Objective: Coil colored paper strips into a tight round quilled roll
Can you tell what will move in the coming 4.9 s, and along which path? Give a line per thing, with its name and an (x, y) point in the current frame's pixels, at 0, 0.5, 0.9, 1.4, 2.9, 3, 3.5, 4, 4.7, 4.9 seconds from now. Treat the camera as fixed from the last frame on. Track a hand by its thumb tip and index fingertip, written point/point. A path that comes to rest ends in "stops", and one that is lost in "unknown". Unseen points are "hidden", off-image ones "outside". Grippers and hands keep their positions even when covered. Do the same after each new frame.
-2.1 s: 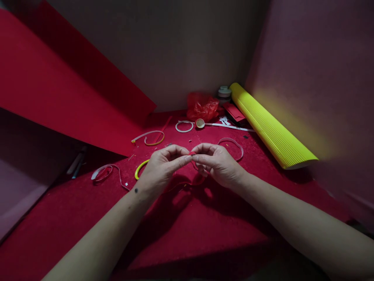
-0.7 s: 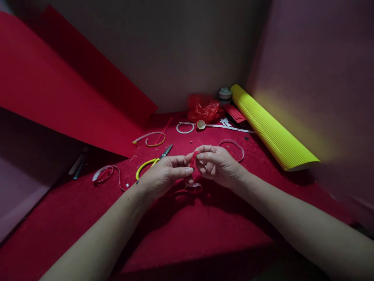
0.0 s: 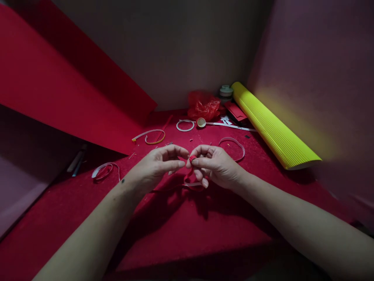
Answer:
left hand: (188, 163)/(189, 154) (193, 163)/(190, 159) (195, 161)/(191, 162) (196, 167)/(190, 168) (194, 160)/(193, 161) (194, 162)/(192, 163) (193, 163)/(190, 165) (191, 155)/(191, 162) (192, 159)/(186, 168) (192, 160)/(187, 167)
right hand: (192, 163)/(193, 158) (190, 162)/(190, 158) (190, 160)/(191, 158) (193, 159)/(197, 152) (192, 156)/(191, 155) (193, 155)/(191, 156) (195, 150)/(197, 154) (192, 155)/(193, 156) (191, 160)/(190, 156) (191, 161)/(190, 156)

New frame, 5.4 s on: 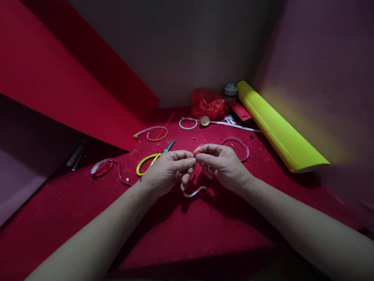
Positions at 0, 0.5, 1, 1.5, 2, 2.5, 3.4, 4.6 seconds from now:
long red corrugated paper strip: (196, 155) (193, 157) (198, 167) (198, 168) (195, 169) (193, 166) (194, 169) (197, 170)
left hand: (198, 161)/(193, 166) (194, 160)/(191, 152) (199, 167)/(199, 163) (197, 169)/(201, 166) (194, 169)/(196, 169) (194, 167)/(195, 167) (195, 169)/(194, 170) (196, 176)/(198, 175)
right hand: (197, 156)/(196, 155) (195, 160)/(195, 159) (195, 164)/(197, 166) (196, 167)/(200, 169) (193, 167)/(197, 169) (191, 169)/(193, 166) (191, 171)/(194, 169) (194, 177)/(199, 177)

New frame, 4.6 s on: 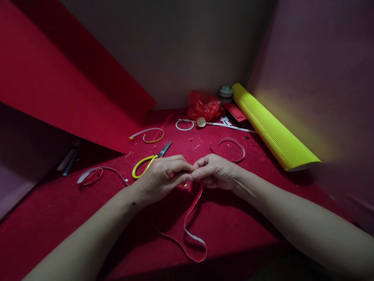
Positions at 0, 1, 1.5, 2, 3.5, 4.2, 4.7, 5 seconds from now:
long red corrugated paper strip: (194, 171) (192, 168) (193, 160) (193, 157) (193, 161) (194, 162) (192, 168) (194, 168)
left hand: (193, 176)/(196, 176) (192, 171)/(197, 172) (191, 159)/(193, 159) (194, 160)/(192, 169) (194, 161)/(191, 172) (196, 165)/(194, 175) (195, 168)/(194, 177) (194, 170)/(193, 174)
right hand: (191, 178)/(197, 178) (193, 173)/(196, 173) (191, 161)/(192, 157) (192, 160)/(193, 155) (192, 163)/(191, 159) (193, 168)/(196, 161) (193, 174)/(192, 172) (193, 172)/(193, 165)

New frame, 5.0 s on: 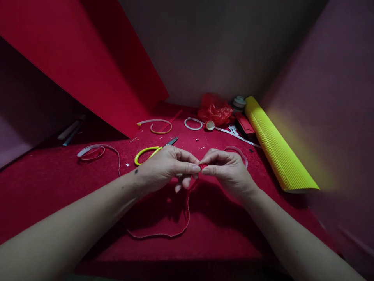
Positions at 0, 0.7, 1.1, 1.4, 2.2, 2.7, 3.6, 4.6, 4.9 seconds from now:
right hand: (201, 171)/(203, 164) (202, 168)/(203, 162) (202, 169)/(199, 171) (201, 170)/(203, 163) (203, 169)/(200, 169) (200, 169)/(203, 163) (202, 169)/(199, 174) (199, 169)/(204, 161) (198, 169)/(196, 169)

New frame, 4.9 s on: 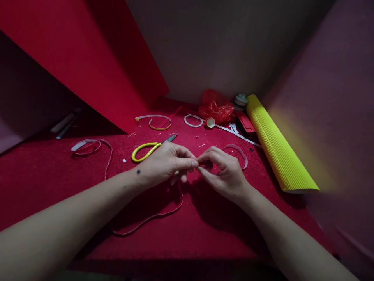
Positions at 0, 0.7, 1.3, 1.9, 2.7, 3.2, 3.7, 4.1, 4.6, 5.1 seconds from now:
left hand: (199, 164)/(197, 167) (192, 169)/(193, 171) (197, 167)/(196, 166) (199, 166)/(199, 167) (198, 172)/(191, 175) (197, 168)/(195, 173) (199, 164)/(197, 168) (199, 163)/(194, 168) (197, 167)/(195, 170) (199, 164)/(195, 168)
right hand: (197, 167)/(196, 167) (194, 173)/(195, 168) (197, 168)/(201, 160) (200, 167)/(203, 159) (198, 172)/(196, 169) (198, 170)/(199, 163) (198, 169)/(201, 161) (198, 165)/(194, 160) (198, 166)/(196, 165) (198, 166)/(199, 160)

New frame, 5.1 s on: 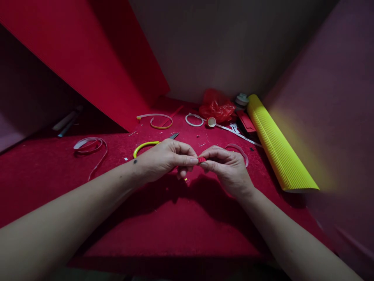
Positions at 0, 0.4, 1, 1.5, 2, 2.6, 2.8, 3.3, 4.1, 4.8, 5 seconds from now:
left hand: (201, 163)/(197, 166) (202, 161)/(200, 167) (200, 167)/(195, 174) (199, 162)/(196, 168) (199, 162)/(201, 166) (202, 169)/(195, 173) (197, 170)/(197, 172) (200, 164)/(197, 171) (201, 165)/(197, 171) (201, 163)/(202, 168) (202, 162)/(201, 167)
right hand: (200, 165)/(200, 159) (200, 164)/(204, 156) (199, 168)/(196, 169) (201, 164)/(202, 159) (201, 163)/(205, 155) (198, 169)/(196, 169) (199, 167)/(200, 163) (202, 166)/(203, 159) (199, 166)/(202, 159) (201, 166)/(207, 159) (201, 164)/(203, 157)

